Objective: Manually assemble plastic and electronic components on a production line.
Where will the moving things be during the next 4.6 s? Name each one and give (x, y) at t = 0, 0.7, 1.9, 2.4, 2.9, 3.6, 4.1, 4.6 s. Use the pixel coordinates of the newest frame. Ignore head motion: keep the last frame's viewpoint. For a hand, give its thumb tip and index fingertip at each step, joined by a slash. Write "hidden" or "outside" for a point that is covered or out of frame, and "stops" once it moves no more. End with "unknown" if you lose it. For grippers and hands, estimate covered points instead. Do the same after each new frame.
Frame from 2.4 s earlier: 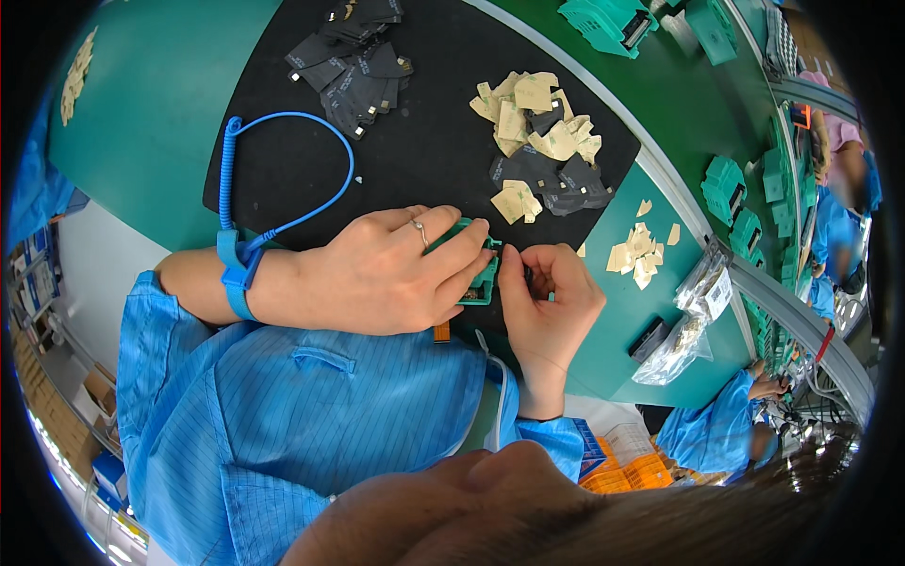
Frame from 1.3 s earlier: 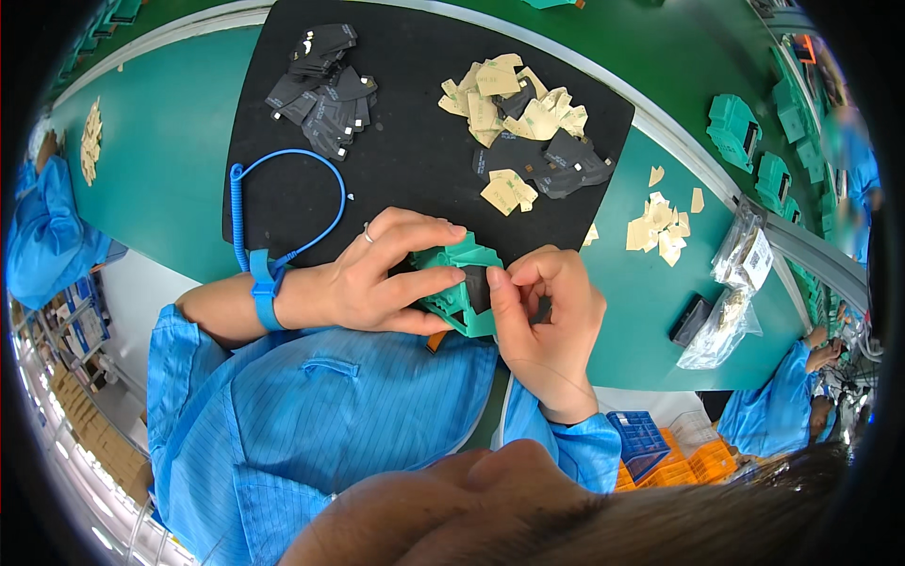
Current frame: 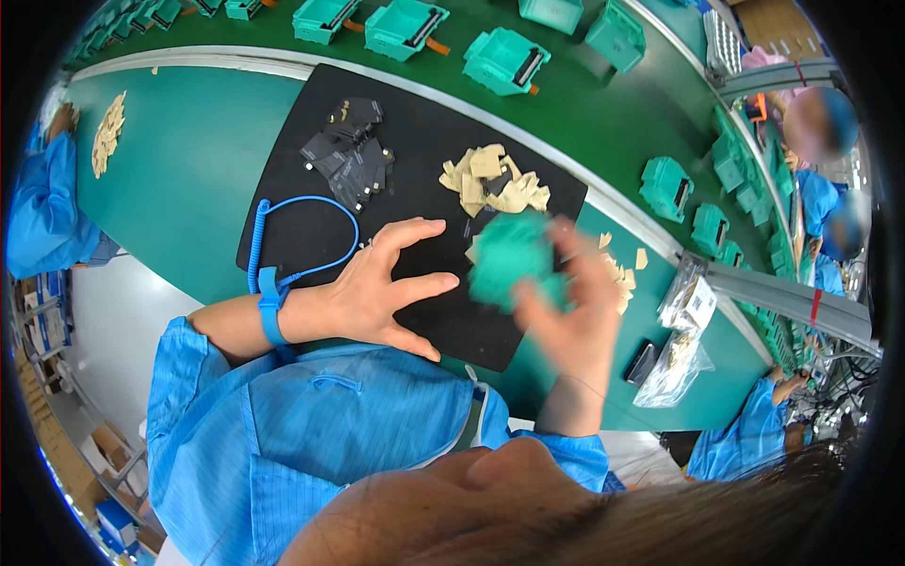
green plastic housing: (513, 263) (454, 24) stops
green plastic housing: (665, 187) (664, 178) (444, 319) stops
black adhesive flex antenna: (490, 252) (490, 252) (494, 258) (498, 265) (505, 267) (522, 278) (538, 261) (547, 275)
left hand: (433, 343)/(458, 288) (440, 308)/(468, 284) (470, 275)/(486, 249) (482, 267)/(485, 261) (488, 274)/(492, 269) (509, 282)/(516, 277) (521, 267)/(523, 260) (523, 269)/(533, 262)
right hand: (523, 274)/(558, 225) (644, 183)/(667, 181) (492, 272)/(511, 266) (501, 268)/(513, 269) (513, 274)/(513, 271) (525, 282)/(531, 279) (595, 265)/(601, 255) (527, 272)/(549, 281)

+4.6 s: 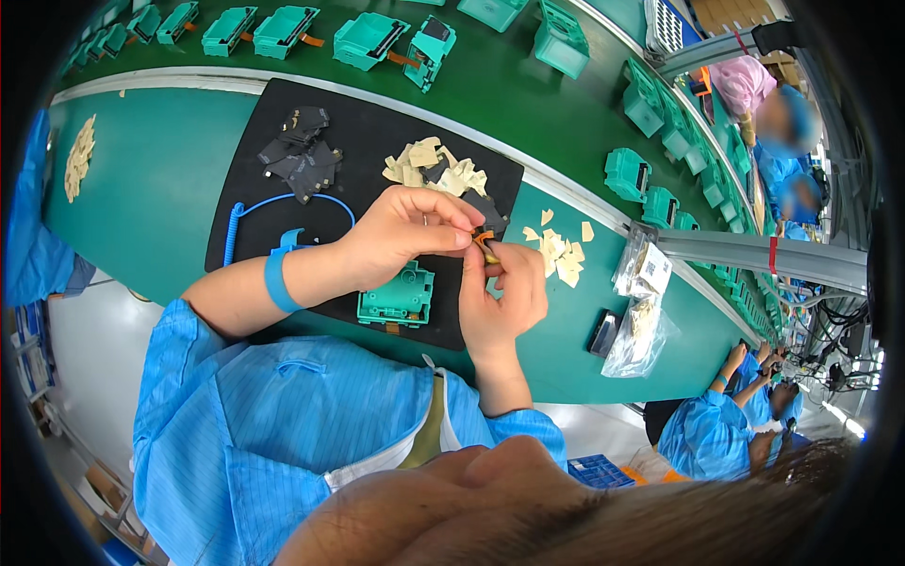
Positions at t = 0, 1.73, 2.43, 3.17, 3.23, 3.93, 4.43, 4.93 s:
green plastic housing: (396, 296) (396, 296) (396, 296) (396, 296) (396, 296) (417, 304) stops
black adhesive flex antenna: (484, 242) (453, 266) (449, 250) (438, 284) (437, 287) (466, 299) (460, 298) (458, 298)
left hand: (460, 238)/(468, 230) (438, 278)/(446, 271) (434, 265)/(439, 261) (432, 270)/(450, 234) (426, 272)/(450, 223) (400, 334)/(419, 291) (408, 328)/(420, 288) (406, 329)/(422, 288)
right hand: (467, 243)/(486, 247) (450, 278)/(454, 272) (446, 263)/(455, 258) (555, 251)/(564, 253) (555, 244)/(568, 237) (457, 291)/(469, 297) (450, 290)/(462, 296) (450, 289)/(462, 295)

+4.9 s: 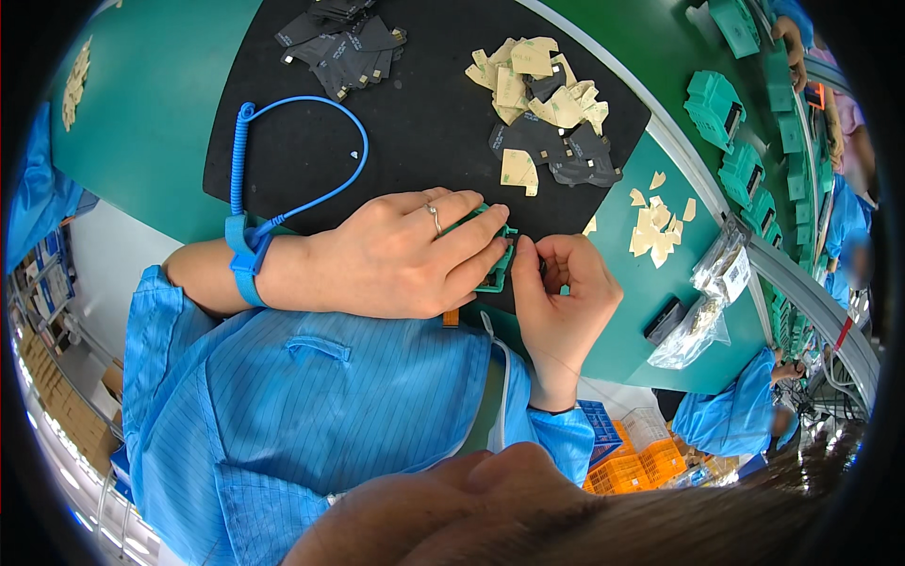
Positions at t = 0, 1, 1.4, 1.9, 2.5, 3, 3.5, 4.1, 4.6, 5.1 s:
green plastic housing: (482, 259) (470, 272) (455, 272) (449, 275) (453, 271) outside outside stops
green plastic housing: (715, 108) (715, 108) (715, 108) (715, 108) (715, 108) (715, 108) (688, 78) (486, 257) (475, 269) (475, 269)
black adhesive flex antenna: (534, 262) (493, 275) (480, 277) (477, 281) (472, 273) outside outside hidden hidden hidden
black adhesive flex antenna: (519, 171) (519, 171) (519, 171) (519, 171) (519, 171) (519, 171) (519, 171) (519, 171) (532, 218) (550, 211)
left hand: (456, 282)/(488, 236) (453, 303)/(470, 255) (442, 311)/(456, 259) (442, 315)/(453, 264) (424, 314)/(462, 256) (429, 226)/(459, 194) (446, 231)/(482, 216) (446, 281)/(517, 216) (511, 228)/(518, 206) (528, 229)/(532, 224)
right hand: (524, 243)/(538, 256) (505, 262)/(520, 247) (491, 262)/(519, 274) (488, 268)/(518, 282) (440, 315)/(478, 236) outside (662, 88)/(678, 94) (519, 180)/(544, 173) (542, 223)/(547, 223) (542, 233)/(559, 224)

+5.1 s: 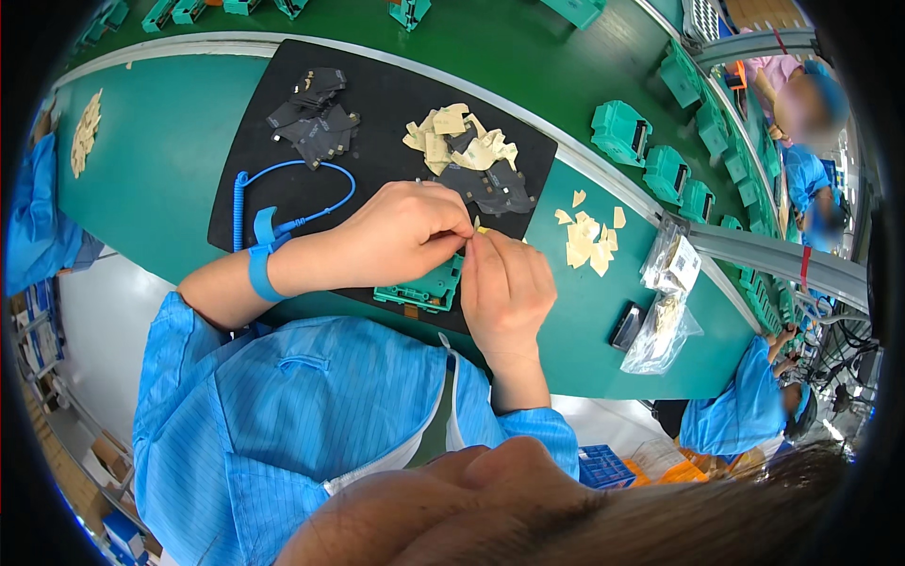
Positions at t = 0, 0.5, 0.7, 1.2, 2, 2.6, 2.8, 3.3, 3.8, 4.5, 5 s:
green plastic housing: (420, 282) (420, 282) (420, 282) (420, 282) (420, 282) (420, 282) (420, 282) (420, 282) (420, 282) (448, 292) (458, 296)
black adhesive flex antenna: (474, 229) (467, 224) (503, 254) (497, 254) (495, 246) (487, 228) (487, 228) (493, 233) (482, 283) (505, 295) (499, 294)
left hand: (457, 244)/(460, 240) (460, 236)/(467, 226) (480, 261)/(500, 223) (478, 277)/(474, 257) (488, 250)/(498, 242) (469, 236)/(478, 236) (473, 241)/(481, 241) (478, 251)/(488, 250) (468, 270)/(498, 210) (430, 319)/(452, 279) (439, 315)/(458, 277)
right hand: (472, 248)/(479, 234) (562, 237)/(564, 237) (534, 252)/(540, 253) (516, 263)/(527, 264) (496, 248)/(507, 241) (478, 246)/(493, 239) (479, 244)/(489, 239) (487, 250)/(494, 249) (584, 240)/(602, 226) (492, 279)/(504, 286) (487, 279)/(498, 287)

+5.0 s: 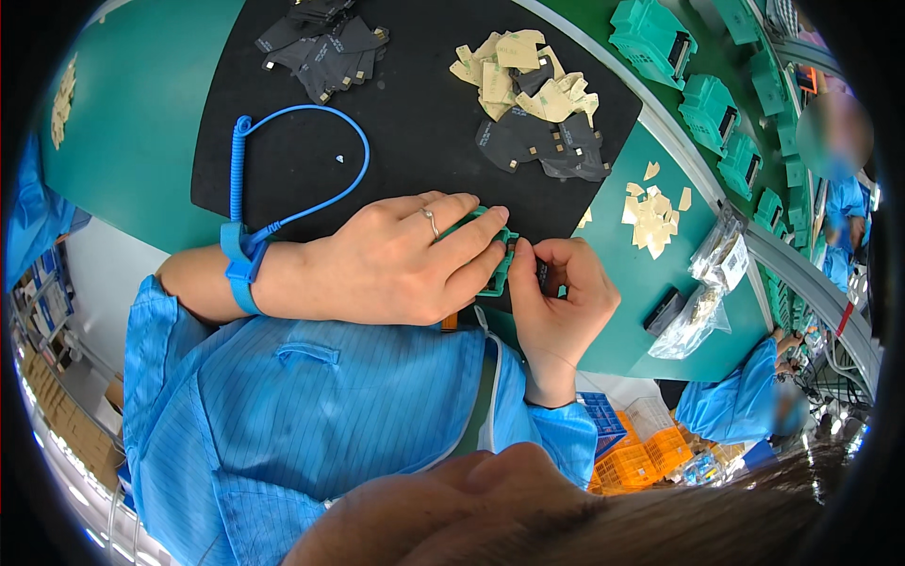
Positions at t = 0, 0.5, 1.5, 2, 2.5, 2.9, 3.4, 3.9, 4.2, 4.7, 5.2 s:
green plastic housing: (482, 260) (489, 261) (472, 277) (464, 277) (461, 278) (456, 277) (457, 276) outside outside stops
green plastic housing: (652, 38) (652, 38) (652, 38) (652, 38) (652, 38) (652, 38) (652, 38) (652, 38) outside (479, 250) (493, 239)
black adhesive flex antenna: (536, 267) (543, 265) (494, 281) (484, 285) (482, 287) (479, 284) (479, 280) outside outside hidden hidden
left hand: (457, 283)/(485, 240) (464, 283)/(497, 240) (456, 308)/(478, 262) (450, 317)/(464, 265) (450, 321)/(463, 267) (446, 320)/(465, 269) (432, 299)/(466, 259) (428, 233)/(453, 227) (431, 232)/(461, 234) (458, 278)/(509, 257) (491, 234)/(506, 184)
right hand: (522, 244)/(535, 257) (529, 243)/(542, 255) (508, 268)/(531, 273) (497, 274)/(528, 283) (497, 276)/(527, 287) (488, 275)/(519, 277) (456, 314)/(494, 228) outside outside (530, 273)/(521, 257) (525, 174)/(537, 161)

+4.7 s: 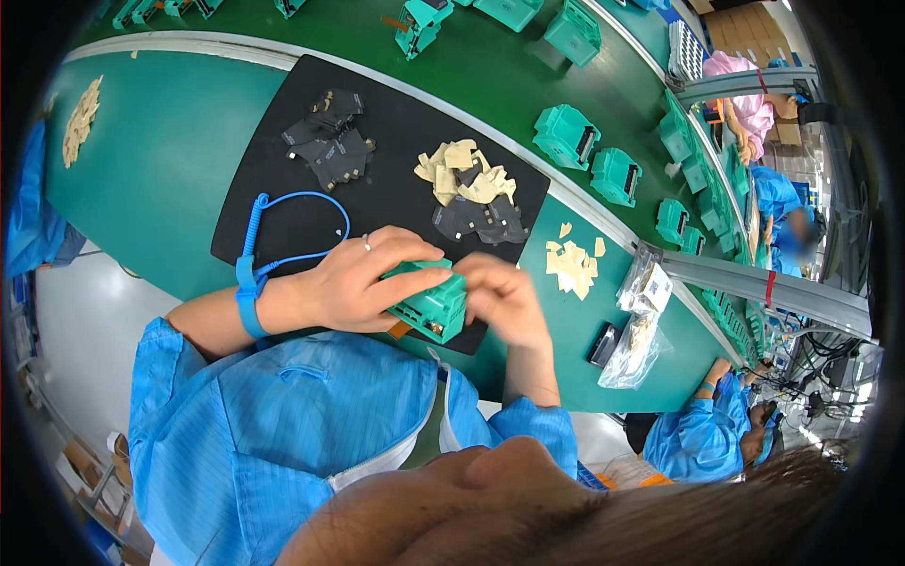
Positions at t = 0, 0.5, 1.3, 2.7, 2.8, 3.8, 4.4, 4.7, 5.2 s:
green plastic housing: (428, 299) (451, 312) (451, 312) (451, 312) (451, 312) (451, 312) (451, 312) (451, 312) (474, 328)
black adhesive flex antenna: hidden (447, 230) (479, 248) (491, 226) (492, 228) (506, 252) (518, 312) (534, 311) (533, 335)
left hand: (413, 311)/(442, 276) (432, 271)/(439, 238) (466, 266)/(472, 257) (473, 228)/(475, 221) (474, 230)/(476, 224) (496, 267)/(503, 262) (512, 300)/(551, 265) (484, 316)/(522, 284) (465, 353)/(490, 315)
right hand: (464, 299)/(456, 288) (456, 239)/(462, 226) (479, 265)/(486, 255) (502, 239)/(512, 231) (504, 238)/(516, 228) (500, 267)/(509, 266) (534, 298)/(552, 269) (531, 312)/(541, 308) (524, 322)/(532, 331)

